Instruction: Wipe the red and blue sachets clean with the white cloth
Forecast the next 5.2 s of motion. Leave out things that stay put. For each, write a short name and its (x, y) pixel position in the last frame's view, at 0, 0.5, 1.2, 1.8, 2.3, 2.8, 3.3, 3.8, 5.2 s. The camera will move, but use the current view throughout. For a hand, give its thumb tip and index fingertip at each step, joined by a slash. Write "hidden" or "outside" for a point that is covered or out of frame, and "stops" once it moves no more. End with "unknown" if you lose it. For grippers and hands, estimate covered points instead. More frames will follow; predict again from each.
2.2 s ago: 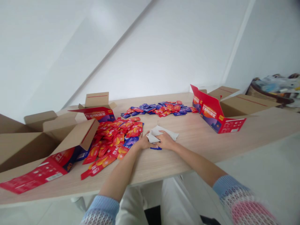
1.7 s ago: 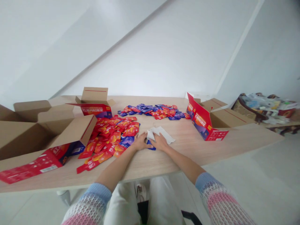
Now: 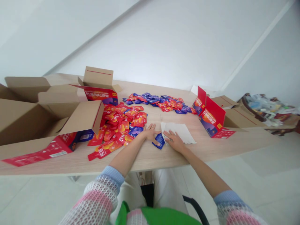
white cloth: (177, 133) (177, 126) (167, 126) (165, 117) (158, 134) (161, 128) (173, 122) (166, 131) (171, 130)
blue sachet: (159, 141) (162, 136) (160, 136) (160, 133) (160, 133) (160, 133) (160, 133) (154, 138) (159, 137)
left hand: (158, 147)/(160, 133) (160, 144)/(161, 129) (160, 142)/(158, 129) (160, 140)/(159, 125) unknown
right hand: (165, 139)/(163, 132) (178, 126)/(175, 122) (162, 132)/(159, 126) (172, 117)/(166, 116) (161, 144)/(154, 133) (158, 128)/(155, 128) (174, 116)/(177, 116) (158, 131)/(163, 126) (158, 131)/(157, 129)

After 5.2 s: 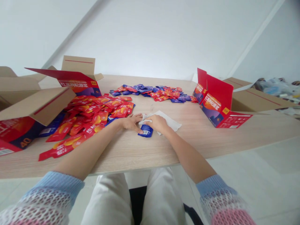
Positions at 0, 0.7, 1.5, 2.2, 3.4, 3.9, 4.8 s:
white cloth: (162, 121) (167, 120) (162, 117) (166, 119) (173, 122) (165, 121) (167, 116)
blue sachet: (146, 131) (148, 123) (147, 125) (148, 122) stops
left hand: (143, 133)/(148, 121) (145, 128)/(147, 121) (144, 132)/(147, 118) stops
right hand: (144, 123)/(145, 121) (155, 112)/(156, 110) (146, 118)/(147, 117) (155, 111)/(160, 106) (156, 117)/(155, 112) (155, 109)/(161, 105) (160, 108)/(158, 106)

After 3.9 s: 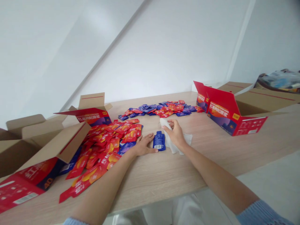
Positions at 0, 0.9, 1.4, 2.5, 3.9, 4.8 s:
white cloth: (175, 137) (176, 131) (167, 138) (170, 136) (172, 129) (174, 136)
blue sachet: (159, 141) (158, 142) hidden (158, 143) (159, 141) (160, 147)
right hand: (163, 127)/(168, 122) (167, 125)/(166, 122) (154, 149)/(151, 146) (157, 136)/(155, 131) (163, 132)/(162, 130) (163, 144)/(162, 139)

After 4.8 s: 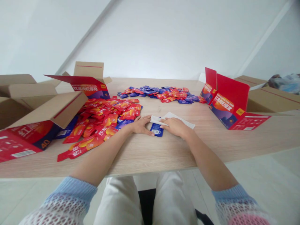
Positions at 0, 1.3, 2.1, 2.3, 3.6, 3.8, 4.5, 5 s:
white cloth: (172, 121) (168, 119) (160, 128) (164, 123) (168, 118) (174, 118) (163, 122) (167, 121)
blue sachet: (157, 129) (157, 126) (162, 119) (155, 129) (156, 127) (157, 126) (155, 131) (155, 129)
right hand: (160, 127)/(159, 122) (162, 117)/(160, 116) (158, 130)/(151, 128) (160, 124)/(156, 121) (169, 123)/(158, 121) (174, 122)/(162, 118) (166, 128)/(152, 129) (168, 127)/(160, 126)

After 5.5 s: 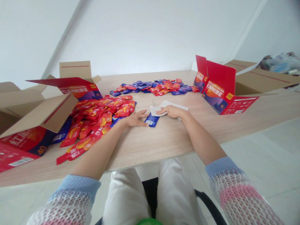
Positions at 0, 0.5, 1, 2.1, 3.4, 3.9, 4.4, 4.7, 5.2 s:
white cloth: (166, 109) (154, 123) (166, 109) (155, 122) (179, 106) stops
blue sachet: (152, 120) (152, 121) (153, 122) hidden (163, 125) (158, 121) (138, 109) (143, 112) (136, 107)
left hand: (149, 127)/(150, 115) (146, 129)/(150, 117) (147, 131)/(150, 116) (145, 130)/(150, 117) (156, 124)/(153, 121) (154, 125)/(150, 119) (135, 115)/(136, 115) (144, 118)/(138, 118) (131, 112)/(130, 113)
right hand: (168, 115)/(156, 114) (164, 127)/(151, 133) (163, 117)/(153, 113) (159, 130)/(152, 132) (179, 105)/(177, 102) stops

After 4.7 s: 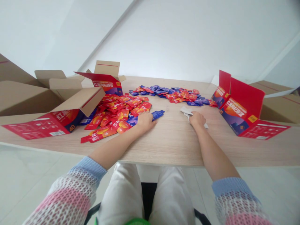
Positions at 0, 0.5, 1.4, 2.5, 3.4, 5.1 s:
white cloth: (192, 116) (192, 116) (192, 117) (189, 119) (182, 118) (180, 117)
blue sachet: (157, 115) (151, 109) (152, 110) (152, 110) (152, 110) hidden
pile of red sachets: (115, 115) (115, 115) (115, 115) (115, 113) (124, 104) (129, 101)
left hand: (157, 121)/(151, 119) (146, 113)/(144, 113) (157, 124)/(153, 126) (129, 129)/(102, 117) (124, 107)/(105, 102) (180, 94)/(175, 91)
right hand: (192, 117)/(191, 113) (192, 117)/(191, 113) (192, 118)/(191, 114) (188, 118)/(188, 115) (182, 118)/(182, 114) (180, 116)/(177, 114)

